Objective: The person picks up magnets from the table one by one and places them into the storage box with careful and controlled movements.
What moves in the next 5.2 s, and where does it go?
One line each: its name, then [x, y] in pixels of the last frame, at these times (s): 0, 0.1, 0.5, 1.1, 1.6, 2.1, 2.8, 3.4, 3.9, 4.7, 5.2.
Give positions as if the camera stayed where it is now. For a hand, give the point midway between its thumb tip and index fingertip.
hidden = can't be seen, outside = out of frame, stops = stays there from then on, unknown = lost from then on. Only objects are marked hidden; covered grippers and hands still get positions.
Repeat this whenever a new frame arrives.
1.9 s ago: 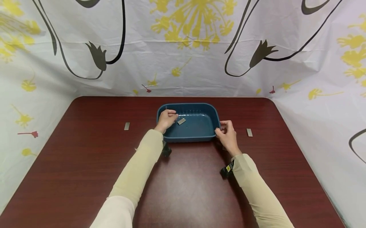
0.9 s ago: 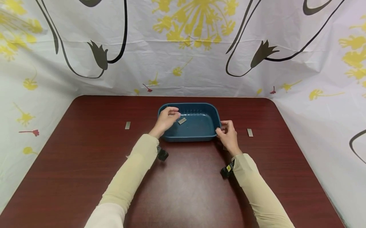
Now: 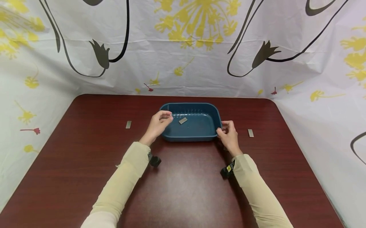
left hand: [175, 116] [174, 116] [171, 115] [163, 114] [153, 114] [141, 115] [132, 120] [130, 124] stops

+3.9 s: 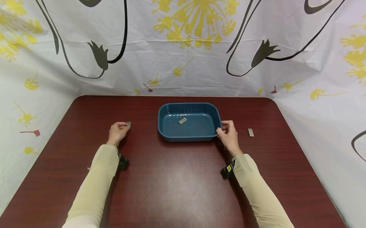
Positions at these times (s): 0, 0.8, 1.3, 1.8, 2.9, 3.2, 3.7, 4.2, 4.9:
left hand: [130, 125] [131, 126] [132, 126] [132, 126] [131, 127] [130, 126] [129, 127] [130, 127] [138, 123]

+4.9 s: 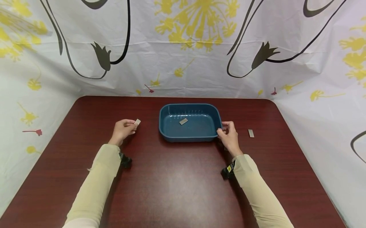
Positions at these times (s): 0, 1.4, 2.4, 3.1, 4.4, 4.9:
small silver rectangular magnet: [137, 123] [146, 121] [157, 120] [167, 119] [181, 121] [186, 122]
left hand: [139, 123] [148, 123] [160, 121] [169, 120] [184, 122] [188, 123]

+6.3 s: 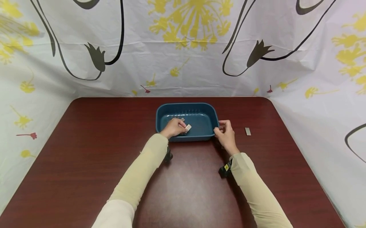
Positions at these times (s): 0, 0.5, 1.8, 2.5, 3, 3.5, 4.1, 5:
left hand: [190, 130] [190, 131] [190, 128] [189, 123] [189, 122] [178, 119] [165, 121] [161, 121]

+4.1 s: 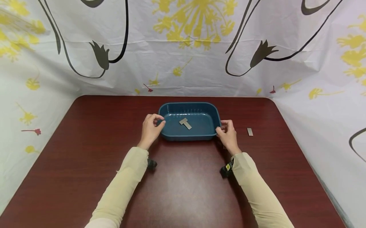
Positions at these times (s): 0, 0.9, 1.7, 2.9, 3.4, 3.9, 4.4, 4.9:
right hand: [223, 125] [222, 125] [222, 125] [234, 141] [233, 146] [232, 148] stops

